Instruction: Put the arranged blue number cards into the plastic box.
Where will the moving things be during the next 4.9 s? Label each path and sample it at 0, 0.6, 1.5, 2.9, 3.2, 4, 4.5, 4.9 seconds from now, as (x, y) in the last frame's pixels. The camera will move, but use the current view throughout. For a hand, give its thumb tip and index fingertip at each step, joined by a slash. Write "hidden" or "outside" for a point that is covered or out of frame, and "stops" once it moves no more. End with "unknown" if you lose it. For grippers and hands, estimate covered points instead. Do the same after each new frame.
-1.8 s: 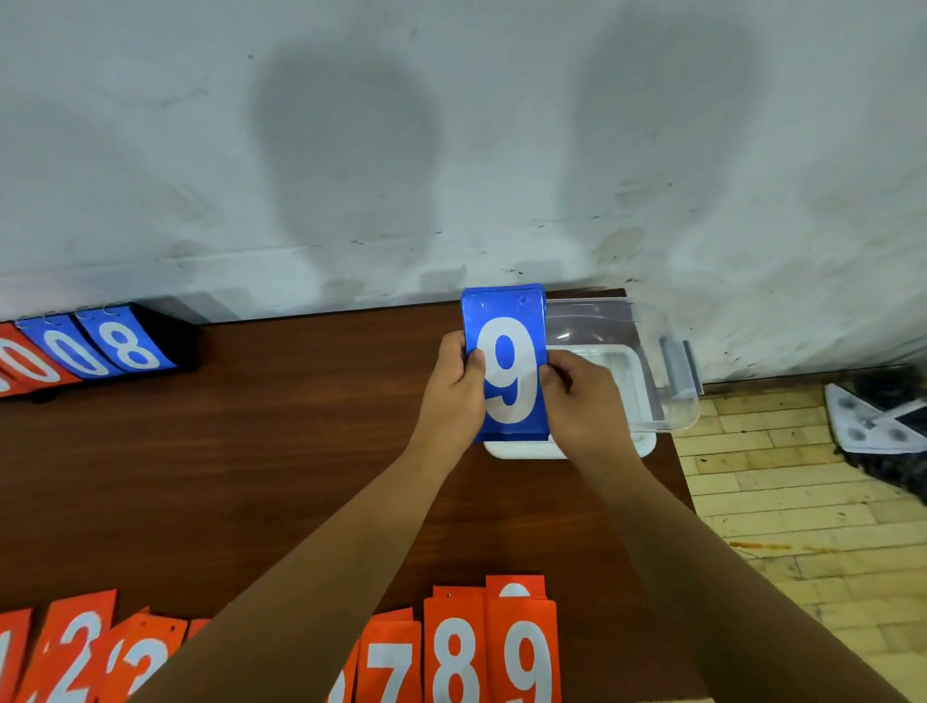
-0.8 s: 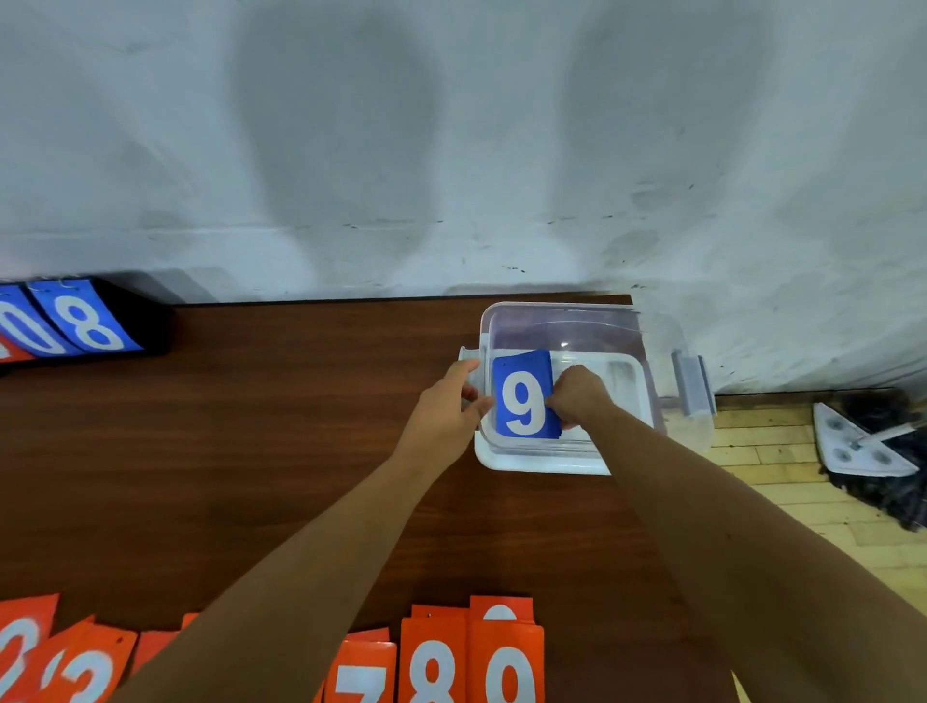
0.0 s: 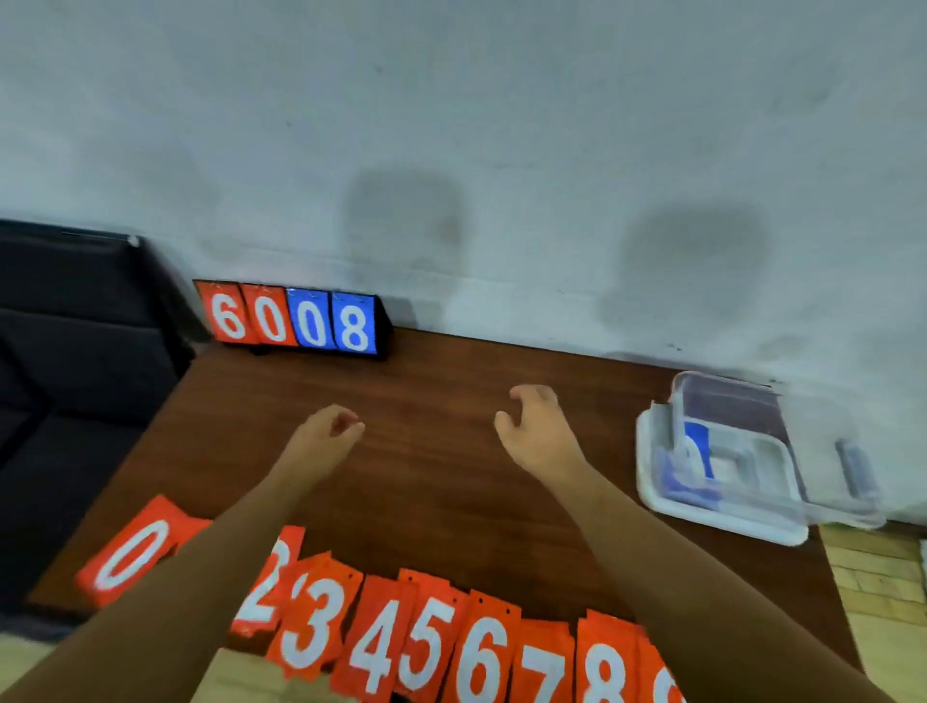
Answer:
orange number 0 cards: (135, 551) (92, 538) (71, 514) hidden hidden hidden hidden hidden
orange number 1 cards: (196, 530) (196, 530) (183, 532) (193, 502) (161, 523) (182, 471) hidden hidden
orange number 2 cards: (269, 583) (269, 583) (269, 583) (269, 583) (251, 584) (215, 523) (200, 542) (194, 567)
left hand: (362, 427)/(359, 427) (114, 538)/(95, 530) (87, 517)/(78, 514) (187, 488)/(192, 482) (151, 505)/(157, 502) (169, 481)/(185, 480) (183, 518)/(186, 512) (173, 546)/(178, 541)
right hand: (500, 411)/(510, 391) (201, 508)/(215, 487) (208, 506)/(205, 497) (255, 510)/(272, 496) (242, 567)/(274, 512) (217, 485)/(224, 470) (283, 596)/(309, 542) (289, 604)/(292, 546)

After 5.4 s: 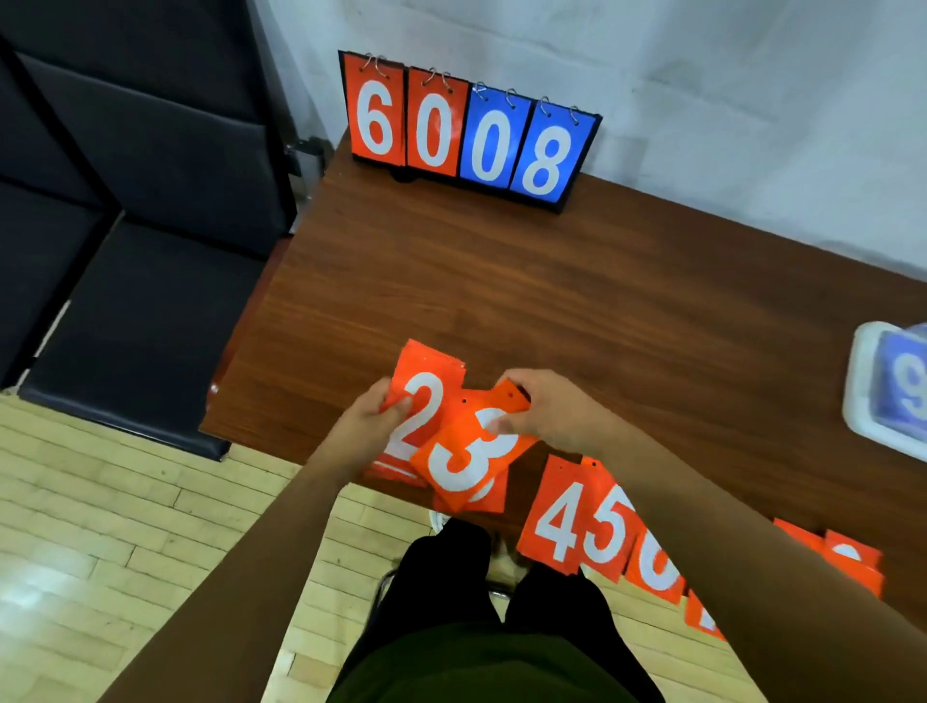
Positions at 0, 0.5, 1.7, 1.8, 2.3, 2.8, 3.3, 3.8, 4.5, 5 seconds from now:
orange number 2 cards: (417, 409) (512, 340) hidden hidden hidden hidden hidden hidden hidden hidden
orange number 3 cards: (469, 446) (554, 395) (492, 404) (538, 400) hidden hidden hidden hidden hidden hidden
orange number 4 cards: (559, 516) (559, 516) (575, 438) (577, 444) (601, 425) (753, 495) (769, 514) (819, 520) hidden hidden
orange number 5 cards: (608, 525) (608, 525) (608, 525) (608, 525) (608, 525) (624, 541) (607, 515) (810, 546) (926, 582) (892, 585)
orange number 6 cards: (656, 562) (656, 562) (656, 562) (656, 562) (656, 562) (656, 562) (656, 562) (656, 562) (677, 546) (651, 521)
left hand: (416, 389)/(418, 382) (546, 386)/(536, 363) (488, 397)/(473, 377) (530, 391)/(521, 378) (612, 428)/(591, 402) (617, 505)/(600, 461) (586, 484)/(581, 466) (774, 494)/(758, 461) (707, 533)/(657, 497) (667, 523)/(635, 502)
right hand: (489, 428)/(495, 408) (575, 386)/(573, 374) (595, 416)/(600, 364) (598, 417)/(595, 374) (618, 427)/(620, 414) (760, 505)/(775, 489) (781, 526)/(788, 503) (820, 521)/(808, 501) (906, 572)/(900, 550) (882, 576)/(872, 553)

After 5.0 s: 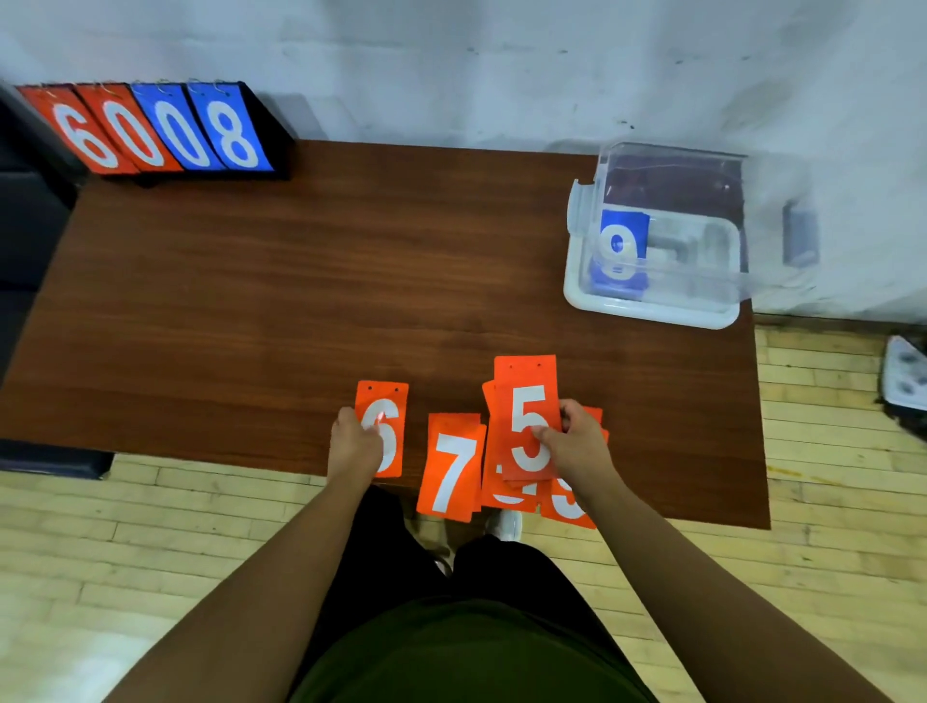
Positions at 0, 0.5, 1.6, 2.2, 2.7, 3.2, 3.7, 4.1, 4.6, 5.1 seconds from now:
orange number 5 cards: (526, 422) (506, 412) hidden hidden hidden hidden hidden hidden hidden hidden
orange number 6 cards: (381, 429) (444, 419) (562, 433) hidden hidden hidden hidden hidden hidden hidden
orange number 7 cards: (452, 467) (452, 467) (431, 452) (528, 415) (632, 436) (620, 451) (615, 430) hidden hidden hidden
orange number 8 cards: (508, 491) (508, 491) (508, 491) (508, 491) (513, 461) (510, 447) (502, 407) (590, 431) (698, 509) (674, 494)
orange number 9 cards: (569, 496) (569, 496) (569, 496) (569, 496) (569, 496) (569, 496) (569, 496) (569, 496) (584, 470) (587, 438)
left hand: (374, 424)/(356, 414) (438, 407)/(433, 399) (417, 452)/(404, 440) (526, 395)/(496, 373) (507, 455)/(494, 402) (489, 429)/(481, 395) (485, 379)/(473, 358) (581, 395)/(567, 383) (576, 479)/(545, 435) (572, 431)/(560, 412)
right hand: (532, 419)/(545, 404) (513, 407)/(518, 393) (573, 427)/(586, 415) (556, 397)/(552, 391) (640, 433)/(654, 422) (628, 448)/(643, 435) (626, 425)/(637, 412) (596, 425)/(608, 407) (703, 516)/(721, 500) (681, 492)/(697, 480)

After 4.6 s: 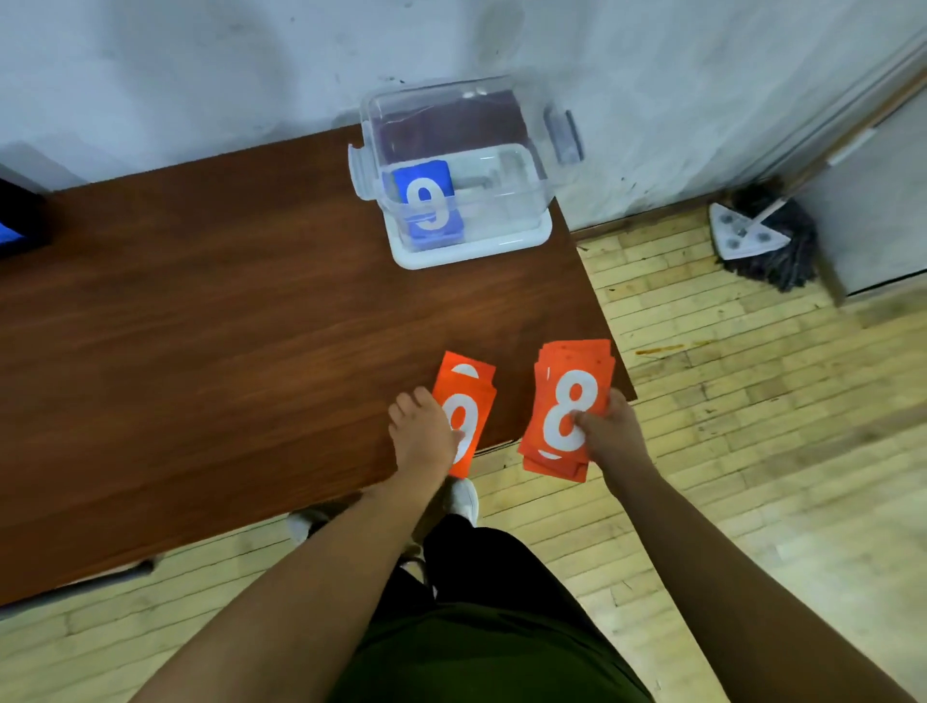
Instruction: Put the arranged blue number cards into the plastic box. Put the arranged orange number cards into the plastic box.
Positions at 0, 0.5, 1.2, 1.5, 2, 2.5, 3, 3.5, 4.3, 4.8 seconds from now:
orange number 8 cards: (568, 409) (547, 402) hidden hidden hidden hidden hidden hidden hidden hidden
orange number 9 cards: (461, 416) (450, 383) (441, 355) (431, 365) (317, 363) (272, 351) (281, 355) (271, 266) (491, 133) (495, 182)
left hand: (466, 428)/(424, 399) (441, 385)/(428, 373) (452, 352)/(422, 340) (424, 347)/(399, 339) (303, 352)/(294, 348) (262, 348)/(268, 345) (272, 351)/(287, 351) (258, 256)/(267, 245) (383, 145)/(364, 136) (386, 165)/(378, 162)
right hand: (571, 412)/(585, 393) (548, 400)/(562, 384) (464, 339)/(470, 319) (442, 352)/(445, 333) (367, 371)/(370, 347) (345, 363)/(331, 351) (331, 373)/(325, 361) (284, 286)/(302, 277) (514, 134)/(515, 139) (505, 165)/(516, 159)

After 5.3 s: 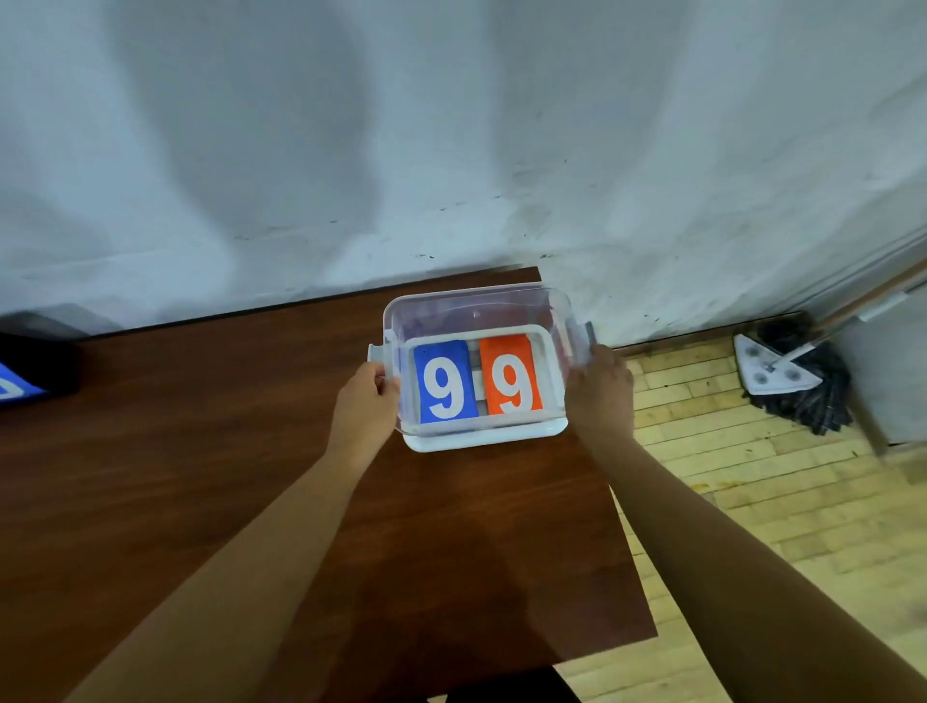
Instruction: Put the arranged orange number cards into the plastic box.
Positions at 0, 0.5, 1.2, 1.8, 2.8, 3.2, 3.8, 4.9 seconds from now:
clear plastic box: (479, 361) (382, 377) (185, 440) (190, 469) (190, 469) (190, 469) (190, 469) hidden
white box lid with gray handle: (482, 391) (482, 391) (482, 391) (475, 386) (452, 330) (279, 353) (265, 407) (269, 414)
left hand: (395, 375)/(393, 371) (276, 386)/(281, 386) (97, 456)/(85, 439) (410, 377)/(398, 361) (366, 355)/(324, 305) (142, 408)/(105, 367) (131, 461)/(95, 427) (104, 463)/(93, 440)
right hand: (579, 366)/(588, 353) (498, 382)/(502, 374) (309, 431)/(325, 410) (504, 381)/(540, 365) (518, 360)/(547, 347) (326, 390)/(353, 359) (304, 422)/(326, 391) (316, 425)/(326, 407)

